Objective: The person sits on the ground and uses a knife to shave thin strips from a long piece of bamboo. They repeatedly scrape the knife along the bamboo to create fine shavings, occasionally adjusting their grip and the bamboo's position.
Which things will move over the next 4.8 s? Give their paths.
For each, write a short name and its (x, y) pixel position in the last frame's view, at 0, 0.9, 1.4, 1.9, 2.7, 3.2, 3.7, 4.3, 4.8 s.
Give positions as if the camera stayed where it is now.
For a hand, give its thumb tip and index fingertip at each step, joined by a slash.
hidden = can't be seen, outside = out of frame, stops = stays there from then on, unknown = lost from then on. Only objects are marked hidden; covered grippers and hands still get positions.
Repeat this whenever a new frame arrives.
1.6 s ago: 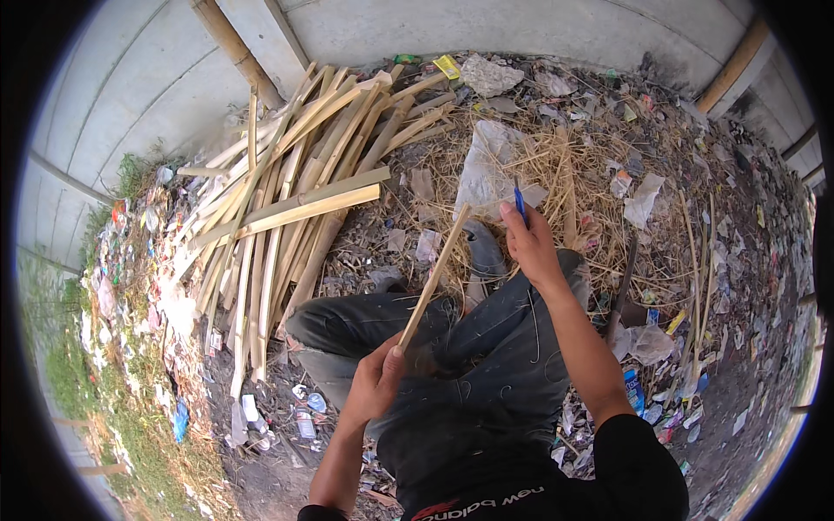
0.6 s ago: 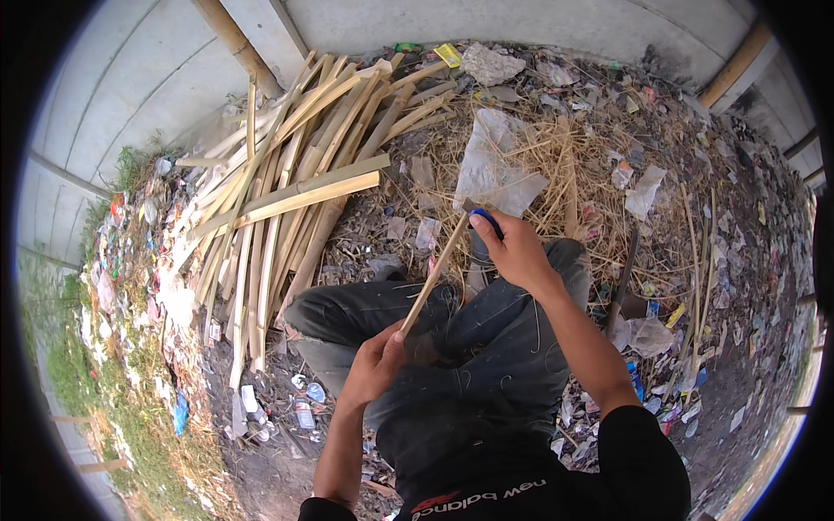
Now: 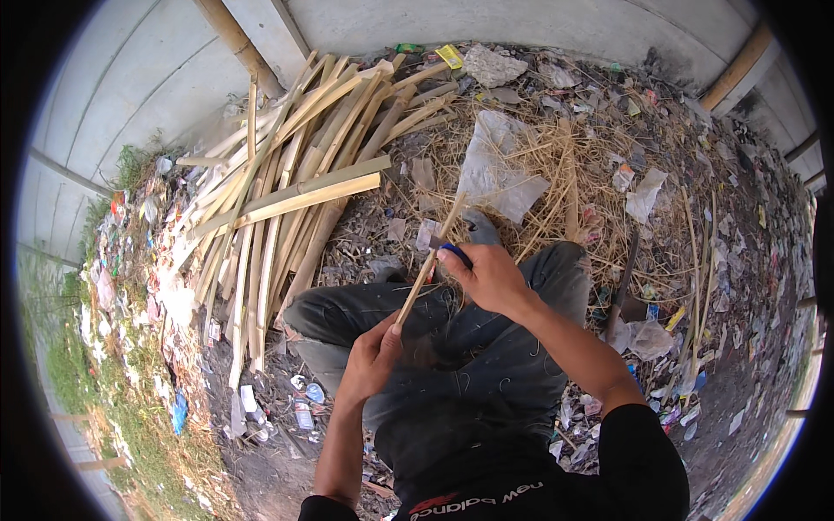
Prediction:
long flat bamboo strip: (417, 287) (411, 281) (192, 231) (308, 227) (506, 229) (456, 199) (457, 195) (448, 200) (452, 202)
blue-handled utility knife: (451, 250) (434, 275) (461, 248) (403, 315) (538, 201) (453, 309) (436, 323) (436, 316) (470, 229)
left hand: (397, 326)/(402, 309) (395, 319)/(398, 301) (207, 301)/(188, 277) unknown
right hand: (440, 258)/(450, 263) (425, 279)/(433, 282) (451, 257)/(454, 278) (382, 332)/(383, 320) (507, 202)/(505, 194) (447, 318)/(463, 313) (438, 314)/(462, 313) (434, 320)/(451, 309) (455, 248)/(473, 247)

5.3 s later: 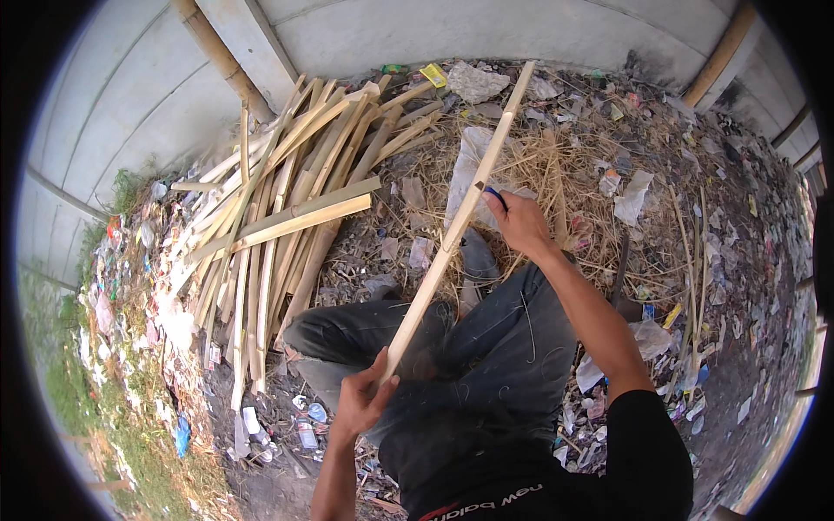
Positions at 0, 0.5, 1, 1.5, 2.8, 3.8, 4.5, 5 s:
long flat bamboo strip: (460, 224) (457, 228) (443, 214) (437, 217) (470, 227) (463, 211) (456, 209) (457, 217)
blue-handled utility knife: (493, 194) (565, 169) (441, 293) (451, 253) (474, 262) (458, 267) (429, 298) (452, 244)
left hand: (397, 381)/(384, 355) (389, 393)/(372, 367) (408, 359)/(396, 360) (409, 355)/(399, 355) (418, 365)/(407, 366) (410, 348)/(404, 338) (402, 344)/(402, 330) (399, 351)/(399, 338)
right hand: (490, 198)/(505, 213) (559, 170)/(556, 188) (435, 301)/(457, 302) (436, 274)/(460, 277) (449, 270)/(464, 271) (428, 277)/(438, 272) (426, 295)/(445, 286) (440, 262)/(461, 263)

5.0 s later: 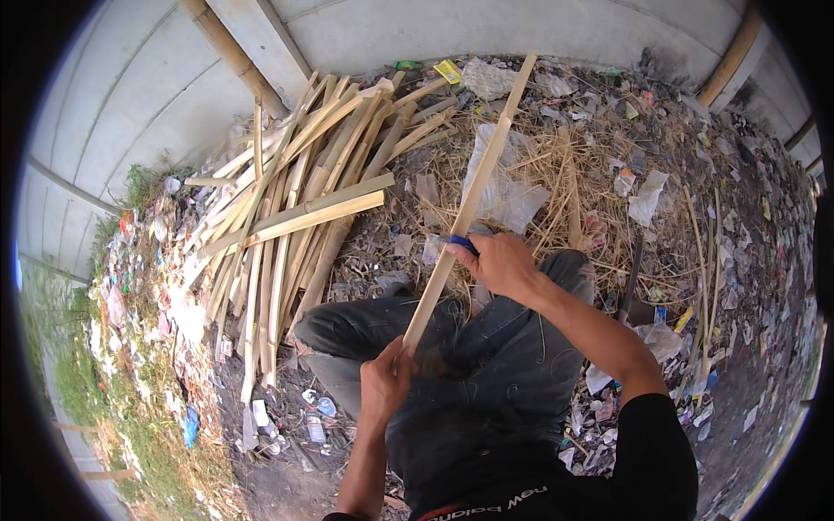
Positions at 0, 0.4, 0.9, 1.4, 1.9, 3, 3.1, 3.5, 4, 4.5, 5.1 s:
long flat bamboo strip: (467, 215) (469, 219) (482, 228) (481, 233) (473, 230) (458, 211) (457, 211) (445, 207) (468, 234) (477, 253) (477, 238)
blue-handled utility knife: (461, 242) (486, 208) (536, 159) (546, 155) (581, 141) (474, 230) (471, 231) (449, 259) (497, 192) (574, 147) (537, 169)
left hand: (408, 349)/(407, 336) (401, 362)/(396, 346) (393, 369)/(390, 354) (390, 375)/(386, 362) (379, 374)/(380, 357) (396, 367)/(391, 351) (398, 365)/(394, 349) (401, 359)/(397, 344) (397, 379)/(395, 370) (385, 394)/(382, 387) (387, 387)/(383, 380)
right hand: (449, 260)/(470, 261) (478, 204)/(498, 215) (521, 155)/(532, 173) (519, 162)/(537, 153) (547, 135)/(548, 147) (437, 236)/(449, 244) (433, 243)/(449, 238) (430, 272)/(453, 264) (487, 199)/(504, 216) (562, 145)/(565, 168) (508, 171)/(513, 182)

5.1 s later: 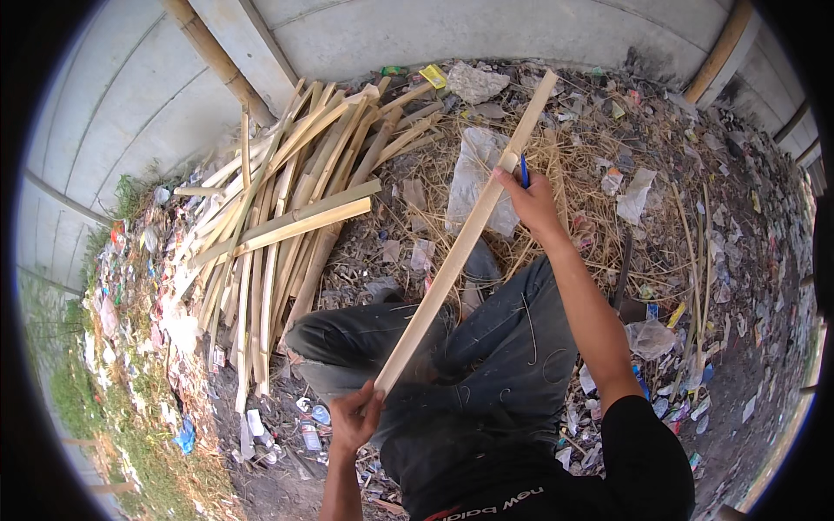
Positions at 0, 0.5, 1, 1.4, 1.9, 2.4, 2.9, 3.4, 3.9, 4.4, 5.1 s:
long flat bamboo strip: (465, 242) (444, 253) (437, 253) (438, 277) (435, 298) (433, 306) (441, 253) (456, 244) (438, 232) (441, 234) (464, 224)
blue-handled utility knife: (524, 172) (467, 237) (438, 269) (467, 229) (480, 227) (475, 233) (500, 225) (484, 224) (441, 287) (434, 293) (468, 249)
left hand: (379, 394)/(376, 387) (410, 369)/(388, 334) (406, 366)/(394, 334) (407, 372)/(397, 341) (402, 381)/(396, 349) (401, 381)/(397, 350) (419, 363)/(395, 333) (409, 370)/(390, 336) (416, 363)/(407, 331) (411, 372)/(415, 344) (413, 384)/(421, 353)
right hand: (494, 175)/(500, 186) (444, 244)/(459, 248) (431, 276)/(458, 282) (454, 241)/(476, 245) (466, 231)/(481, 226) (466, 233)/(469, 222) (473, 227)/(485, 221) (460, 230)/(463, 239) (428, 308)/(450, 307) (427, 305)/(453, 306) (458, 265)/(467, 263)

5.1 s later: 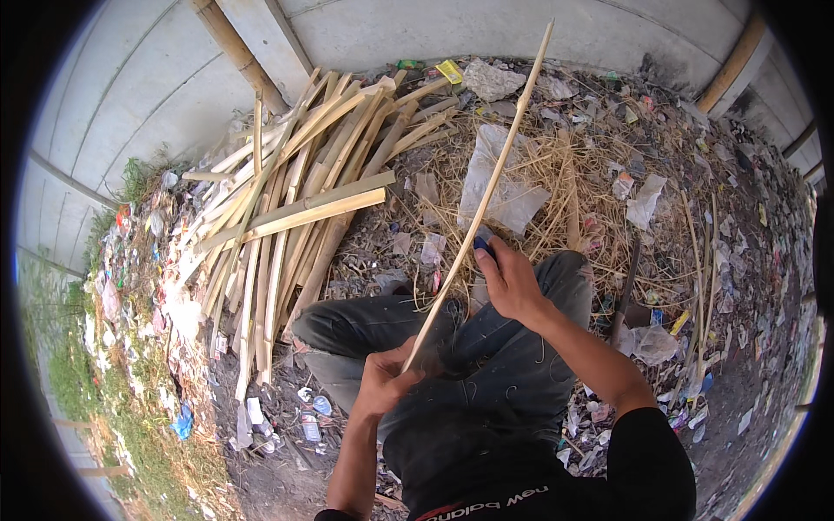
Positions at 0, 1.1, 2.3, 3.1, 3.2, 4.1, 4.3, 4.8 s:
long flat bamboo strip: (478, 219) (460, 205) (457, 226) (483, 214) (465, 214) (438, 220) (437, 224) (473, 236)
blue-handled utility knife: (481, 244) (478, 261) (545, 200) (499, 209) (478, 240) (429, 335) (429, 332) (507, 194)
left hand: (420, 377)/(430, 346) (416, 370)/(417, 334) (416, 367)/(402, 339) (434, 372)/(426, 329) (435, 374)/(430, 329) (436, 360)/(434, 321) (435, 365)/(436, 328) (430, 392)/(436, 351)
right hand: (471, 259)/(479, 258) (463, 275)/(475, 275) (528, 196)/(525, 213) (480, 216)/(486, 230) (469, 249)/(478, 255) (425, 336)/(450, 332) (426, 330)/(450, 327) (496, 199)/(503, 224)

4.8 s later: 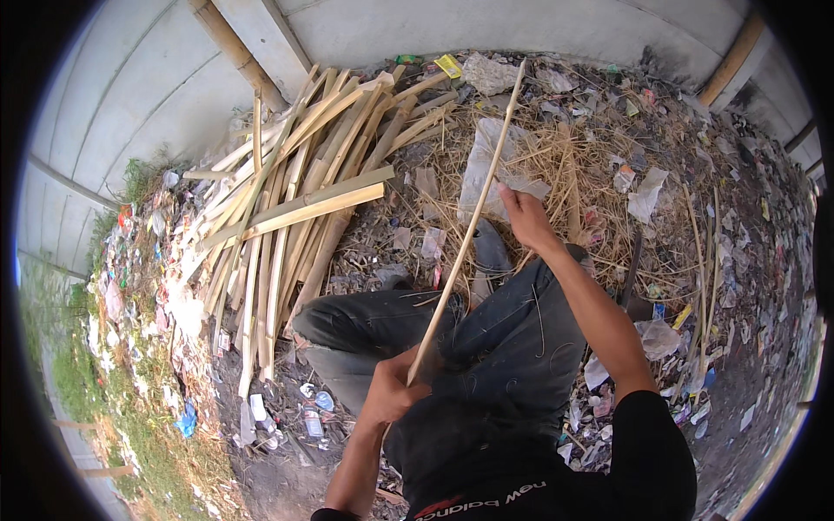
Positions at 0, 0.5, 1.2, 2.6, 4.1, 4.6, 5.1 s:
long flat bamboo strip: (470, 232) (453, 213) (458, 215) (450, 214) (440, 198) (434, 193) (435, 194)
blue-handled utility knife: (504, 189) (472, 246) (452, 284) (435, 334) (448, 279) (435, 324) (434, 328)
left hand: (429, 389)/(435, 348) (434, 366)/(425, 330) (439, 370)/(436, 330) (445, 353)/(439, 311) (382, 321)/(420, 309) (357, 325)/(420, 303) (366, 325)/(417, 301)
right hand: (493, 194)/(500, 219) (478, 244)/(482, 251) (444, 277)/(455, 290) (420, 339)/(440, 353) (435, 280)/(441, 285) (420, 338)/(435, 330) (417, 343)/(442, 332)

